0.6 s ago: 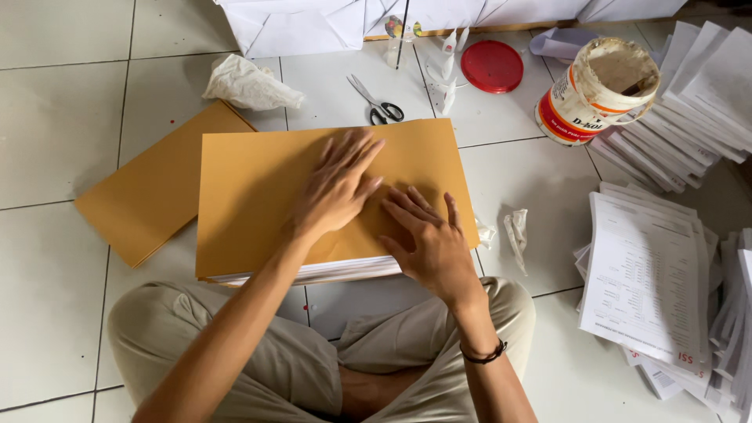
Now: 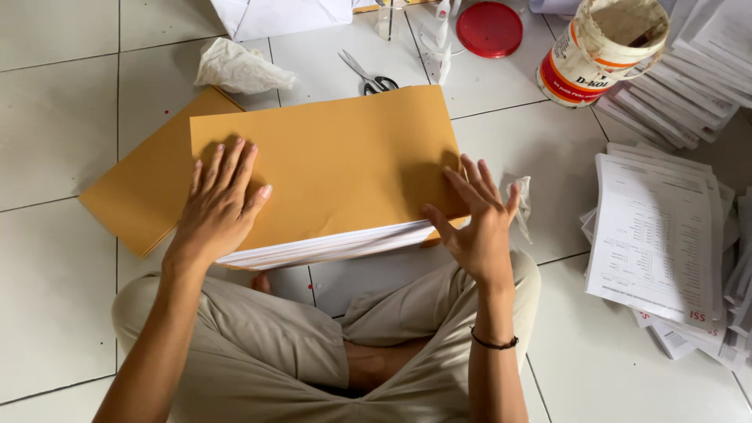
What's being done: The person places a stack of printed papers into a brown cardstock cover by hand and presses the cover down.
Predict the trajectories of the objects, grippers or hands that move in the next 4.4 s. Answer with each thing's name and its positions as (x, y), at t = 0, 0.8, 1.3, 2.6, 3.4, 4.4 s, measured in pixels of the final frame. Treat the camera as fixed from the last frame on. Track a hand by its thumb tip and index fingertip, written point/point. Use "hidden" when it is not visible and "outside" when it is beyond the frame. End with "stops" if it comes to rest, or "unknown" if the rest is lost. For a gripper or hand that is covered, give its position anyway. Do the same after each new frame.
left hand: (268, 196)/(254, 157) (533, 320)/(544, 317) (517, 321)/(528, 323) (465, 196)/(448, 193) (416, 183)/(408, 201) (433, 191)/(430, 197)
right hand: (423, 217)/(449, 174) (612, 307)/(598, 308) (627, 281)/(638, 301) (566, 319)/(605, 327) (558, 323)/(590, 326) (584, 312)/(613, 296)

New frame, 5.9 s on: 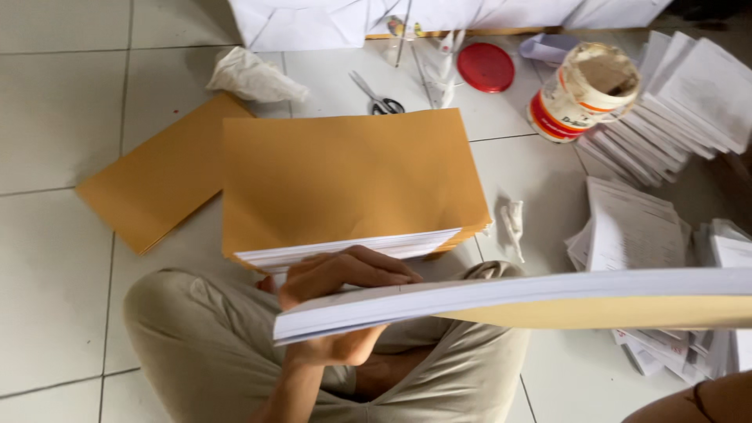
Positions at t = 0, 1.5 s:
stack of printed papers with tan backing: (529, 301) (358, 143)
left hand: (407, 301)/(406, 293) (232, 164)/(224, 137)

